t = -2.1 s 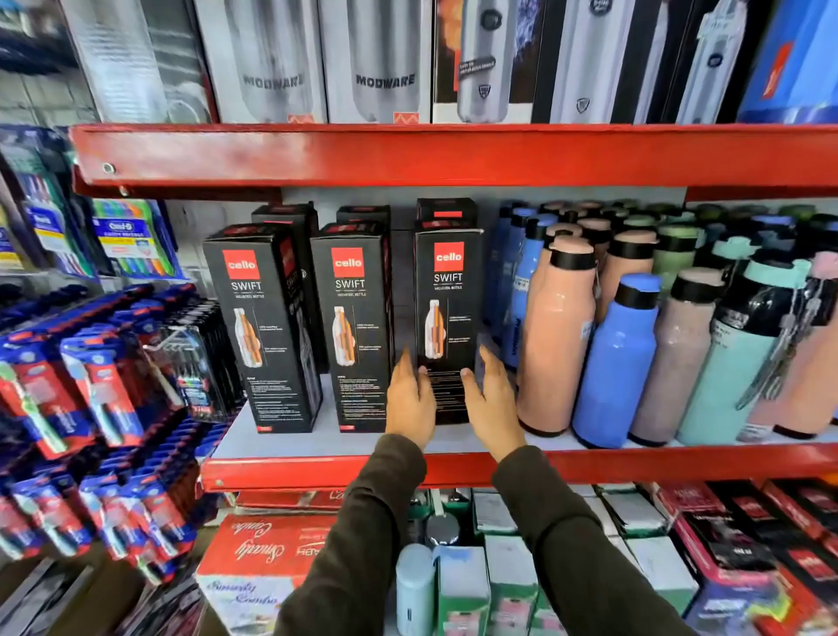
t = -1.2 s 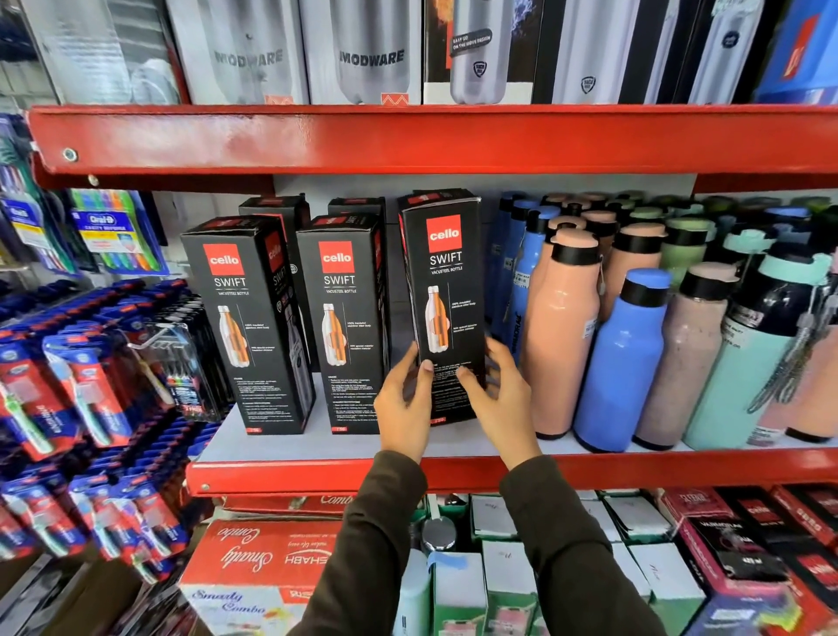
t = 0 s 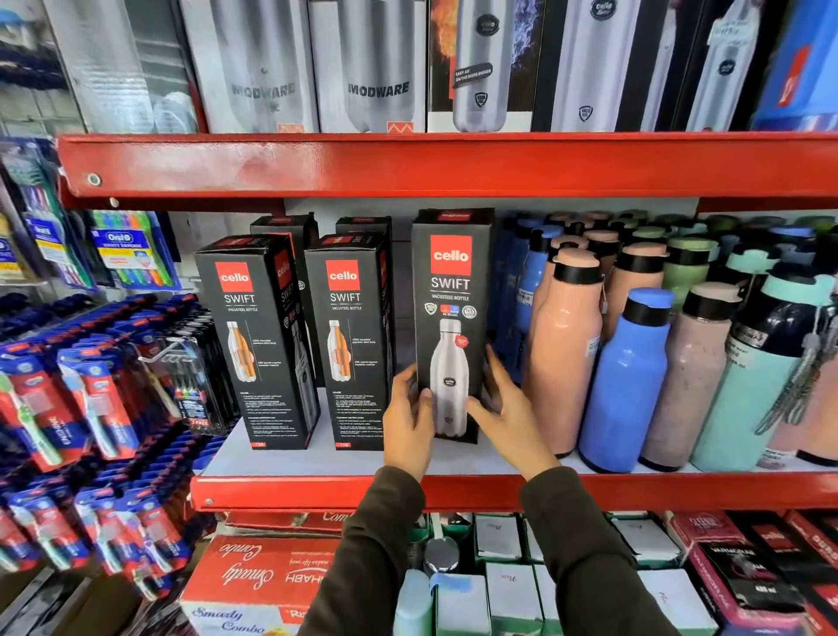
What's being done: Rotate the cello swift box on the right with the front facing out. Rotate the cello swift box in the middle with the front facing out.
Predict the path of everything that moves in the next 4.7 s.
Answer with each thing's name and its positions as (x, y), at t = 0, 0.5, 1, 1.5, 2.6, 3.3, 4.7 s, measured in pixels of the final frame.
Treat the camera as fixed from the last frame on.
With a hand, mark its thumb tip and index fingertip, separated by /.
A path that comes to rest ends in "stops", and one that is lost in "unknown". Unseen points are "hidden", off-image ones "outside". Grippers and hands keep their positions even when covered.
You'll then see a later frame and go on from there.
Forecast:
black Cello Swift bottle box: (352, 342) (352, 342) (352, 342) (352, 342) (352, 342) (355, 340) (330, 331)
left hand: (426, 393)/(421, 368) (427, 400)/(421, 376) (430, 399)/(422, 378) (432, 404)/(418, 379) (412, 406)/(404, 377) (331, 402)/(330, 379) (325, 407)/(318, 388)
right hand: (466, 400)/(480, 343) (472, 404)/(476, 352) (471, 403)/(478, 364) (473, 416)/(473, 388) (476, 406)/(479, 383) (379, 414)/(383, 383) (354, 408)/(383, 356)

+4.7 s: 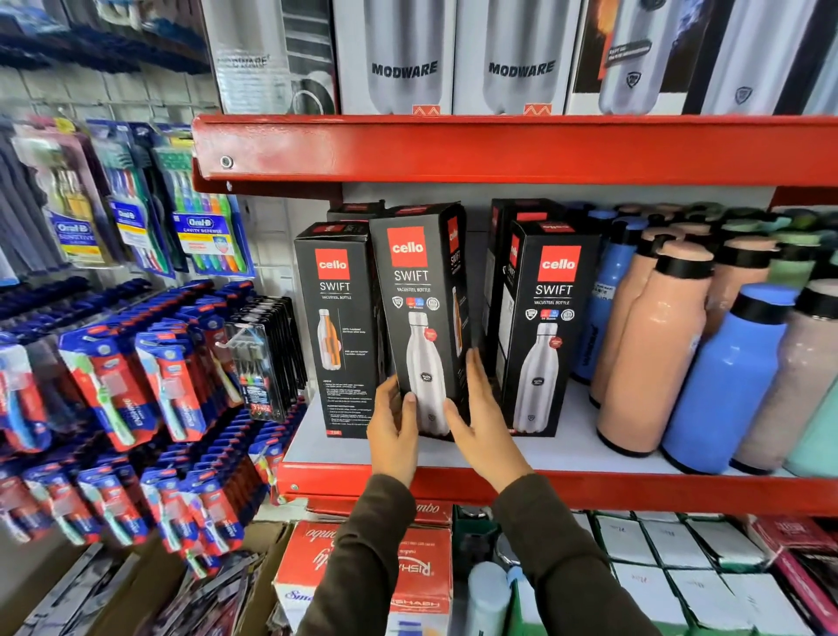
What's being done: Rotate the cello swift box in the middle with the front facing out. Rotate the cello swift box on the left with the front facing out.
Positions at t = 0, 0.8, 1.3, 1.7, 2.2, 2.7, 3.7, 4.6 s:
black Cello Swift bottle box: (423, 321) (436, 330) (441, 331) (444, 331) (431, 332) stops
left hand: (408, 398)/(399, 378) (419, 412)/(410, 385) (419, 412)/(411, 379) (421, 413)/(414, 381) (323, 396)/(311, 369) (323, 388)/(325, 366) (310, 384)/(315, 358) (324, 398)/(321, 373)
right hand: (442, 400)/(470, 347) (456, 414)/(471, 357) (460, 415)/(471, 368) (460, 415)/(469, 376) (389, 407)/(383, 383) (373, 410)/(376, 366) (327, 396)/(375, 339) (366, 410)/(380, 357)

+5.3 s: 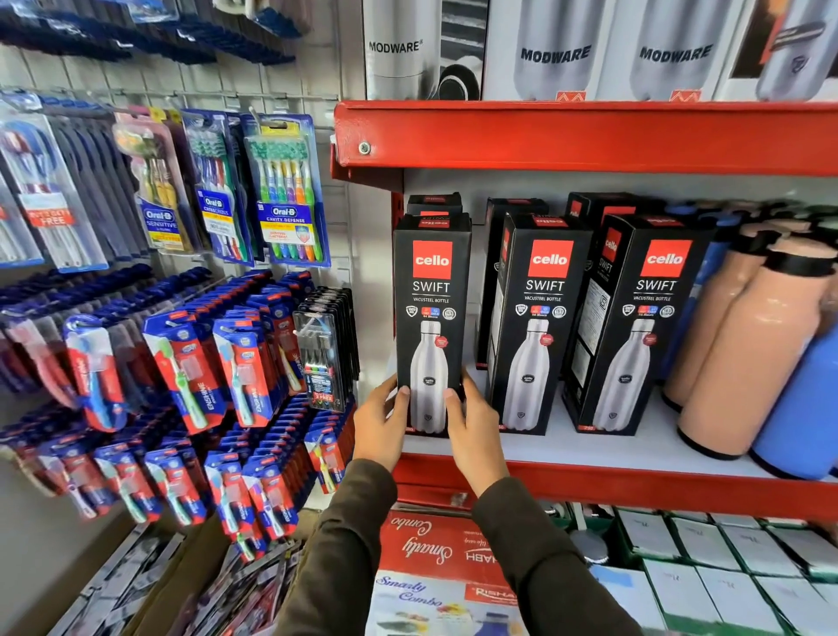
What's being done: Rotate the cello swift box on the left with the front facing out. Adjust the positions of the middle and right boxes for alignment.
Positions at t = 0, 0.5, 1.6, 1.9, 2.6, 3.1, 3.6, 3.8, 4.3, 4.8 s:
black Cello Swift bottle box: (534, 325) (534, 325) (534, 325) (540, 324) (541, 338) (541, 342) stops
black Cello Swift bottle box: (429, 324) (427, 334) (420, 339) stops
left hand: (404, 389)/(403, 373) (399, 414)/(390, 396) (509, 397)/(484, 369) (500, 389)/(493, 382) (501, 412)/(500, 410) (504, 419)/(503, 418) (608, 427)/(606, 391) (631, 413)/(603, 375) (598, 392)/(586, 382) (607, 414)/(591, 400)
right hand: (449, 389)/(456, 360) (448, 413)/(452, 385) (550, 398)/(558, 374) (550, 396)/(553, 378) (558, 420)/(556, 401) (564, 429)/(561, 404) (662, 418)/(673, 386) (666, 407)/(679, 381) (651, 401)/(643, 389) (669, 422)/(657, 409)

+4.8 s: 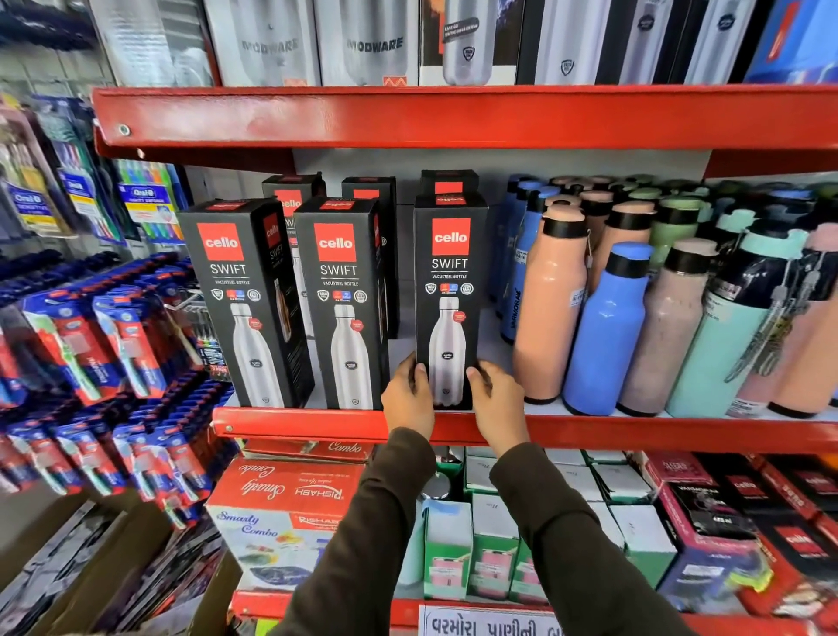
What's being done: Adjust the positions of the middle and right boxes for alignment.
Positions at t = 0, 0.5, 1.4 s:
left hand: (419, 365)/(416, 355) (424, 378)/(418, 365) (428, 379)/(412, 360)
right hand: (472, 370)/(473, 361) (480, 381)/(475, 375) (491, 386)/(499, 361)

